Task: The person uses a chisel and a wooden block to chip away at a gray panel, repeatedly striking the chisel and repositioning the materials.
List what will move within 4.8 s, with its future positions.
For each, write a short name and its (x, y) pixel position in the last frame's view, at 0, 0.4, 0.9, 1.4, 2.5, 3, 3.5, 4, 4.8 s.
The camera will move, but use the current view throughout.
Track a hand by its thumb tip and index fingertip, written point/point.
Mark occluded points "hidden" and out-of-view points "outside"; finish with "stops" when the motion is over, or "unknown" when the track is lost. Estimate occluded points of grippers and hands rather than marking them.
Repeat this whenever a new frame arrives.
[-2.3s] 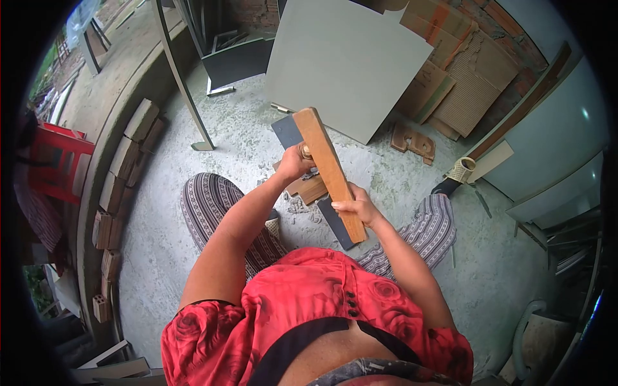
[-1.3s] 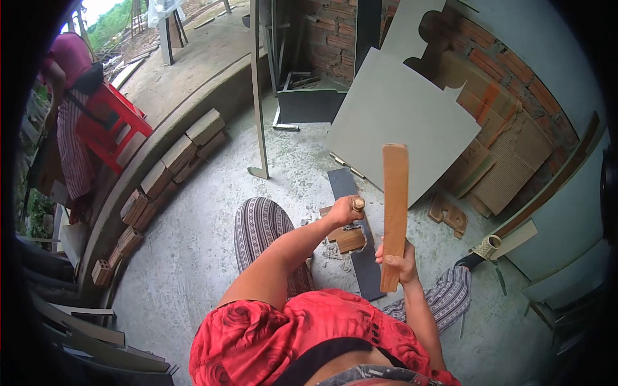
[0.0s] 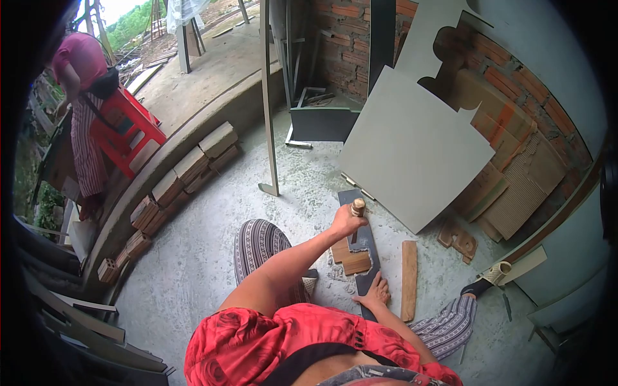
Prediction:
long wooden block: (409, 281) (409, 281) (409, 281) (409, 281) (409, 281) (410, 274) (406, 250) (393, 255) (385, 262)
wood-handled chisel: (356, 219) (337, 202) (339, 199) (342, 208) (354, 223) (360, 233) (362, 235) (365, 238) (364, 241)
left hand: (366, 221)/(359, 217) (347, 200)/(344, 198) (348, 196)/(346, 191) (355, 202)/(353, 194) (368, 221)/(361, 220) (373, 237)/(363, 232) (372, 240)/(368, 230) (374, 244)/(371, 232) (374, 246)/(372, 236)
right hand: (354, 299)/(383, 272) (361, 298)/(386, 270) (373, 287)/(378, 268) (396, 290)/(374, 270) (373, 288)/(393, 266) (402, 299)/(420, 287) (399, 276)/(409, 264) (388, 289)/(407, 267) (387, 293)/(406, 268)

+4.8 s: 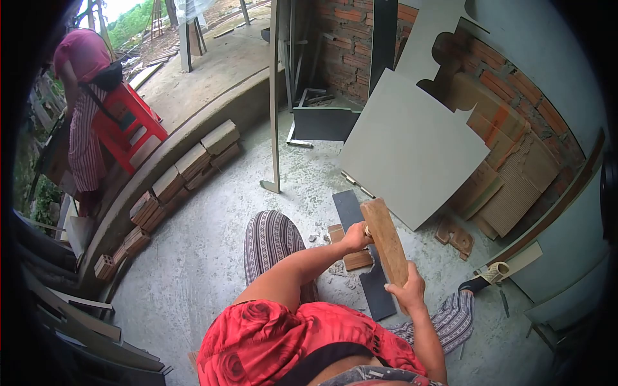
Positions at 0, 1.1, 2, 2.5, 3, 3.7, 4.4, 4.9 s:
long wooden block: (388, 251) (416, 245) (411, 241) (401, 250) (409, 272) stops
wood-handled chisel: (366, 234) (362, 228) (365, 232) (368, 234) (345, 196) (322, 185) stops
left hand: (376, 240)/(374, 230) (370, 233)/(366, 227) (373, 237)/(371, 227) (374, 240)/(370, 230) (357, 210)/(352, 203) (337, 182)/(332, 183) (333, 176)/(328, 182) (333, 178)/(327, 183)
right hand: (390, 284)/(408, 259) (401, 276)/(416, 258) (388, 276)/(409, 253) (391, 274)/(408, 259) (391, 285)/(410, 270) (365, 300)/(387, 268) (375, 285)/(368, 279) (385, 275)/(369, 280)

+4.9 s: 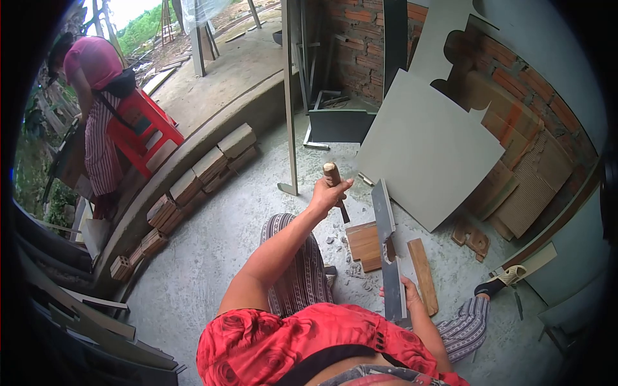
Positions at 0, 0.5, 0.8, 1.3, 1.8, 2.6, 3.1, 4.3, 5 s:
long wooden block: (424, 276) (424, 276) (424, 276) (424, 276) (424, 274) (423, 262) (407, 244) (414, 261) (414, 261)
wood-handled chisel: (337, 190) (341, 191) (343, 193) (346, 194) (359, 208) (376, 226) (379, 233) (386, 255) (376, 262)
left hand: (350, 181)/(344, 185) (351, 183)/(346, 184) (354, 183)/(348, 185) (360, 188)/(353, 195) (370, 208)/(364, 204) (382, 232)/(379, 225) (386, 239)/(387, 227) (386, 261)/(385, 247) unknown
right hand: (401, 277)/(386, 282) (408, 274)/(390, 278) (380, 288)/(394, 274) (382, 295)/(405, 269) (417, 290)/(434, 275) (417, 278)/(425, 273) (407, 276)/(421, 259) (382, 261)/(395, 240) (372, 265)/(376, 260)

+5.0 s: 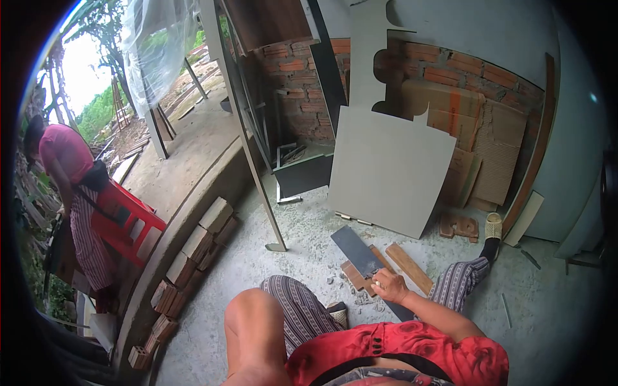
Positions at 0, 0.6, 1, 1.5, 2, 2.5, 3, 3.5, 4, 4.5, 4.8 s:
long wooden block: (411, 269) (411, 269) (411, 269) (411, 269) (411, 269) (411, 269) (411, 269) (411, 267) (412, 270) (406, 262) (402, 235)
wood-handled chisel: (377, 283) (377, 286) (377, 284) (376, 284) (377, 284) (381, 272) (369, 265) (365, 255) (367, 257) stops
right hand: (374, 286)/(376, 281) (374, 289)/(376, 282) (374, 288)/(375, 281) (373, 289)/(375, 283) (374, 290)/(376, 283) (382, 283)/(381, 272) (381, 265)/(382, 249) (416, 288)/(428, 271) (424, 295)/(430, 279) (410, 286)/(411, 279) (405, 277)/(415, 257)

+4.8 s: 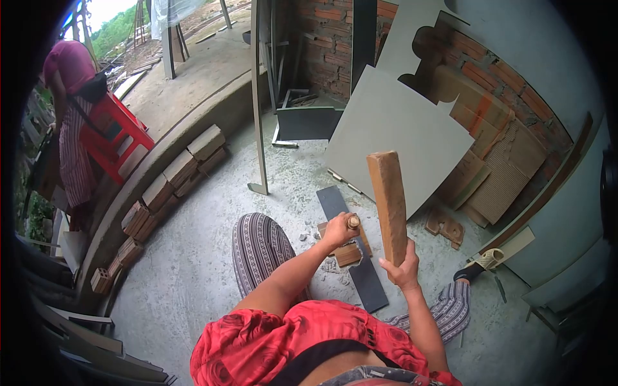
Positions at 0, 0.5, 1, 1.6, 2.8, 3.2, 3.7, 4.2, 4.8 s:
long wooden block: (392, 214) (383, 235) (390, 233) (368, 237) (384, 231) (369, 239) (376, 239) (373, 235) (376, 233)
right hand: (383, 260)/(398, 242) (378, 279)/(399, 251) (375, 276)/(396, 249) (371, 281)/(389, 257) (379, 273)/(392, 254) (371, 278)/(389, 257) (375, 279)/(390, 259) (374, 282)/(390, 258) (370, 280)/(390, 254)

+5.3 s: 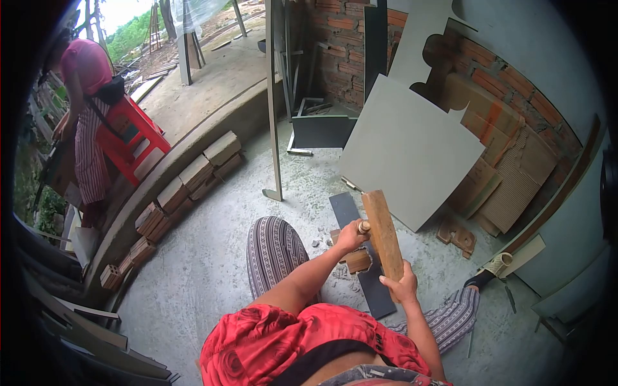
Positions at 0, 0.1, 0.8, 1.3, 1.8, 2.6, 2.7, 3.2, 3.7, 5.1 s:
long wooden block: (385, 243) (394, 243) (403, 270) stops
wood-handled chisel: (361, 231) (360, 229) (355, 228) (345, 211) (292, 181) (299, 188) (299, 188) (303, 187) (309, 190) (353, 228)
left hand: (369, 235)/(364, 227) (368, 234)/(363, 225) (364, 232)/(357, 225) (354, 208)/(348, 204) (286, 170)/(286, 173) (298, 176)/(294, 177) (299, 176)/(293, 177) (303, 175)/(301, 178) (315, 181)/(310, 181) (359, 233)/(356, 224)
right hand: (382, 279)/(399, 263) (387, 275)/(403, 263) (396, 292)/(412, 282) (363, 301)/(382, 270) (367, 302)/(384, 269) (383, 279)/(370, 280) (384, 279)/(369, 281) (364, 295)/(373, 274) (367, 304)/(384, 271) (398, 289)/(410, 279)

